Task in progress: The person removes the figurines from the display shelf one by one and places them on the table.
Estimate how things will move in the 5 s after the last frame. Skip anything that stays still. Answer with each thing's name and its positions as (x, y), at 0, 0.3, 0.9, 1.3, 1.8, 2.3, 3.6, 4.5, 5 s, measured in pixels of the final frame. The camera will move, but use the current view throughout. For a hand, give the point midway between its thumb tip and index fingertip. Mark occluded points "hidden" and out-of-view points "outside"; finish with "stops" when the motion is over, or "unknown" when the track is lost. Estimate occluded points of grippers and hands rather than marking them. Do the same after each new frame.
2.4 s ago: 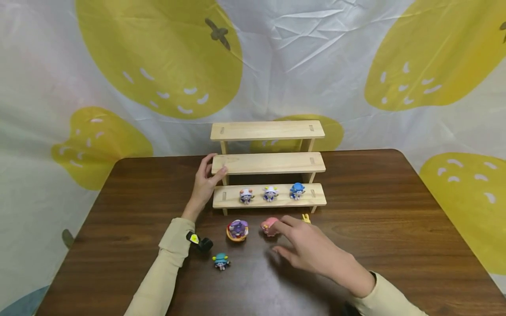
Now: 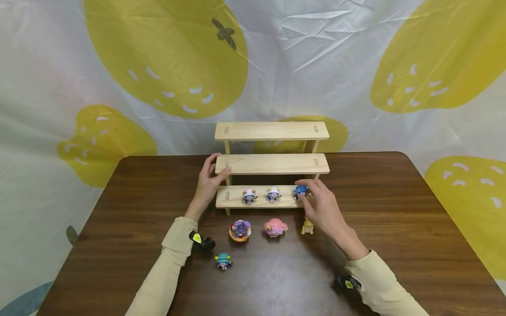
blue-hat figurine: (300, 191) (300, 191) (291, 196) (279, 207) (267, 225) (263, 239) (258, 257) stops
right hand: (299, 188) (298, 187) (289, 193) (276, 204) (265, 221) (260, 236) (257, 251) (269, 203) (272, 193)

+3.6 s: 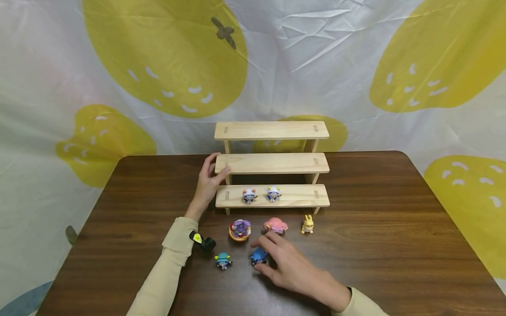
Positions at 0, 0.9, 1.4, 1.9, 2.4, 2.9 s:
white figurine with yellow horns: (274, 193) (274, 193) (274, 193) (273, 193) (281, 193) (291, 201)
right hand: (257, 250) (269, 202) (272, 192) (272, 191) (280, 190) (289, 197)

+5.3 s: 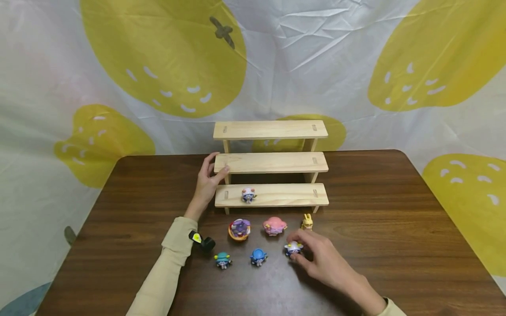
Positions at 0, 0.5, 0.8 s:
right hand: (291, 244) (285, 225) (278, 207)

